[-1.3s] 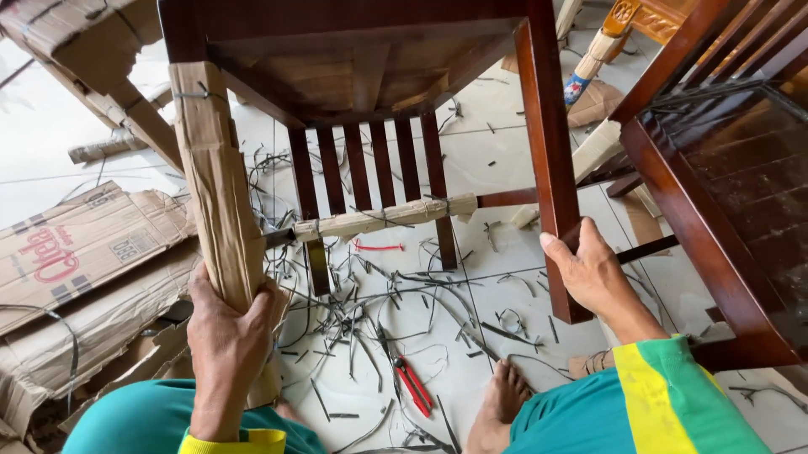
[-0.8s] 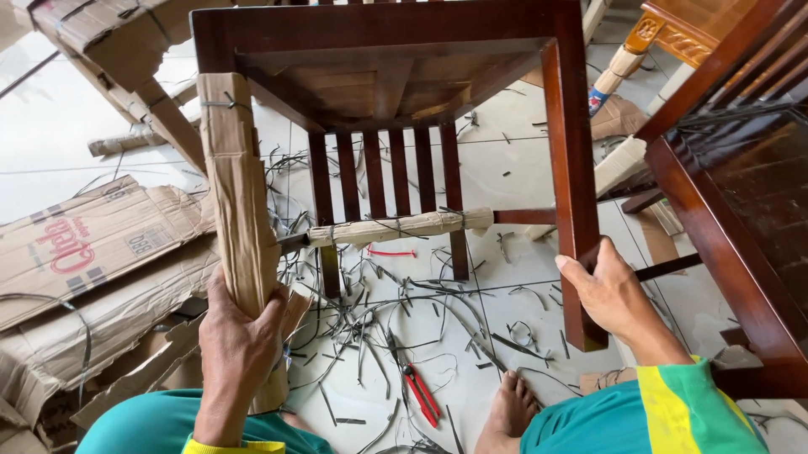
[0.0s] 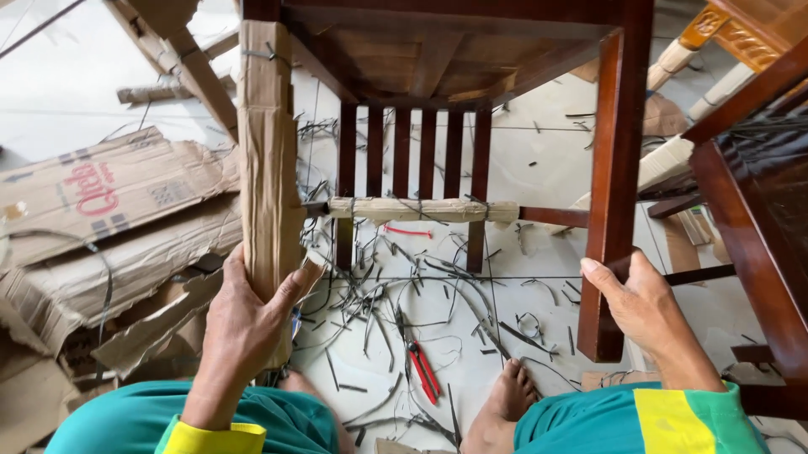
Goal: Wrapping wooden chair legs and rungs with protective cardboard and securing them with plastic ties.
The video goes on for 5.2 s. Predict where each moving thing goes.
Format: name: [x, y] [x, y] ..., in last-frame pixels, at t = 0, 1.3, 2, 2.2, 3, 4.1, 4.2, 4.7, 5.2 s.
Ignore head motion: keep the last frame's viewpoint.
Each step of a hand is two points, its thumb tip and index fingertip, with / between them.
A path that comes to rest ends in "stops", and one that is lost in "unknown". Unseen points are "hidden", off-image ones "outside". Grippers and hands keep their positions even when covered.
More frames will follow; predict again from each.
curved brown cardboard sleeve: hidden hidden hidden hidden outside [640, 231] [625, 227] [608, 225] [612, 226]
left hand: [302, 272]/[254, 244] outside outside outside outside [602, 294]/[592, 310] [591, 288]/[578, 302] [577, 289]/[568, 287] [596, 325]/[593, 321]
right hand: [586, 260]/[609, 284] [592, 297]/[632, 272] [604, 296]/[631, 305] [600, 292]/[610, 280] [589, 307]/[623, 306] [662, 282]/[653, 268] [650, 272]/[654, 263] [633, 274]/[624, 275] [632, 279]/[625, 287]

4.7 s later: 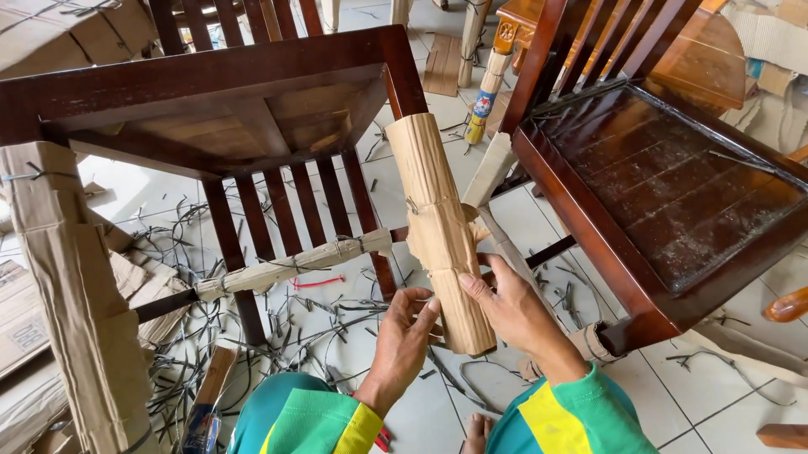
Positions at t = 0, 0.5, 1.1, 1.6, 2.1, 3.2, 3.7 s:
curved brown cardboard sleeve: [441, 235] [440, 235] [439, 228] [442, 228] [437, 223] [375, 260] [292, 398]
left hand: [434, 301]/[433, 301] [454, 331]/[461, 326] [458, 321]/[461, 315] [461, 330]/[454, 317] [449, 337]/[437, 327] [354, 406]/[363, 333] outside
right hand: [463, 275]/[471, 275] [464, 280]/[474, 285] [459, 271]/[468, 265] [460, 272]/[473, 268] [459, 274]/[482, 269] [439, 318]/[440, 308] [403, 398]/[384, 374]

